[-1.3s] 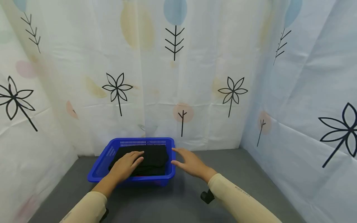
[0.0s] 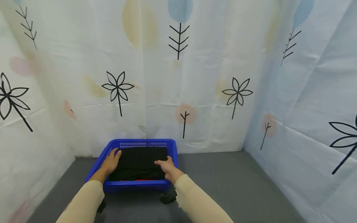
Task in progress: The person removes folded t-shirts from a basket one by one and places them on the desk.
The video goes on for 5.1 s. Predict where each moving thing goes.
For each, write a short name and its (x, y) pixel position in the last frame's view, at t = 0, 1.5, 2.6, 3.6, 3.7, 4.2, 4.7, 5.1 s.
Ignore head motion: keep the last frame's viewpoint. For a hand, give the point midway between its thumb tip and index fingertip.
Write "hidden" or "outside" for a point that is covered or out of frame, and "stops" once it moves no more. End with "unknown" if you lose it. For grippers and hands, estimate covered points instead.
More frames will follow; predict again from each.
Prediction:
folded black t-shirt: (141, 163) (139, 163) (140, 162) (140, 160) (140, 160) (142, 156) (148, 154) (153, 153)
left hand: (117, 149) (122, 153) (123, 152) (123, 147) (123, 147) (125, 145) (129, 142) (134, 141)
right hand: (161, 159) (155, 158) (153, 160) (156, 156) (156, 155) (159, 153) (164, 150) (169, 149)

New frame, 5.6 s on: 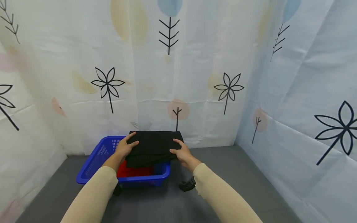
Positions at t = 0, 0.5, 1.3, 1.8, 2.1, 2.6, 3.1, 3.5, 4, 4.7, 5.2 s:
folded black t-shirt: (155, 148) (163, 147) (177, 147) (183, 147) (186, 147) (195, 147) (203, 152) (204, 156) (204, 161) stops
left hand: (135, 137) (146, 137) (158, 138) (164, 138) (168, 137) (176, 137) (184, 142) (185, 148) (185, 151) (185, 153) (186, 155)
right hand: (170, 145) (180, 144) (194, 145) (200, 145) (203, 144) (212, 145) (218, 149) (221, 154) (220, 158) stops

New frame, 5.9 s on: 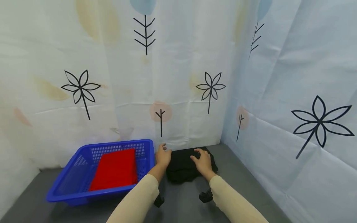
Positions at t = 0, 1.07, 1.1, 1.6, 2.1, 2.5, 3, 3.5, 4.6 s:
left hand: (166, 147) (117, 150) (115, 150) (100, 156) (100, 157) (100, 157) (101, 157) stops
right hand: (192, 154) (146, 157) (144, 158) (130, 164) (126, 168) (125, 171) (126, 172) (124, 173) (122, 176)

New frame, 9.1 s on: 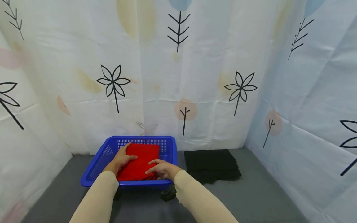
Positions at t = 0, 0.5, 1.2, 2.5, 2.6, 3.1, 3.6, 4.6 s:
folded red t-shirt: (140, 162) (139, 162) (139, 161) (138, 160) (138, 160) (139, 163) (142, 168) (146, 180)
left hand: (131, 151) (131, 150) (130, 148) (127, 144) (127, 144) (128, 146) (130, 150) (133, 160)
right hand: (145, 170) (145, 169) (145, 165) (146, 163) (146, 162) (148, 165) (151, 170) (158, 182)

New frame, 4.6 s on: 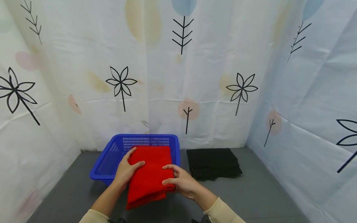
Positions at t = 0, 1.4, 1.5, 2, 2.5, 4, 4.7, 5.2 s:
folded red t-shirt: (151, 174) (165, 183) (167, 183) (178, 184) (184, 185) (209, 187) (222, 188) (231, 188)
left hand: (138, 155) (152, 162) (154, 162) (164, 162) (170, 163) (194, 168) (207, 171) (215, 172)
right hand: (161, 175) (177, 185) (179, 185) (188, 185) (195, 188) (221, 191) (235, 193) (244, 192)

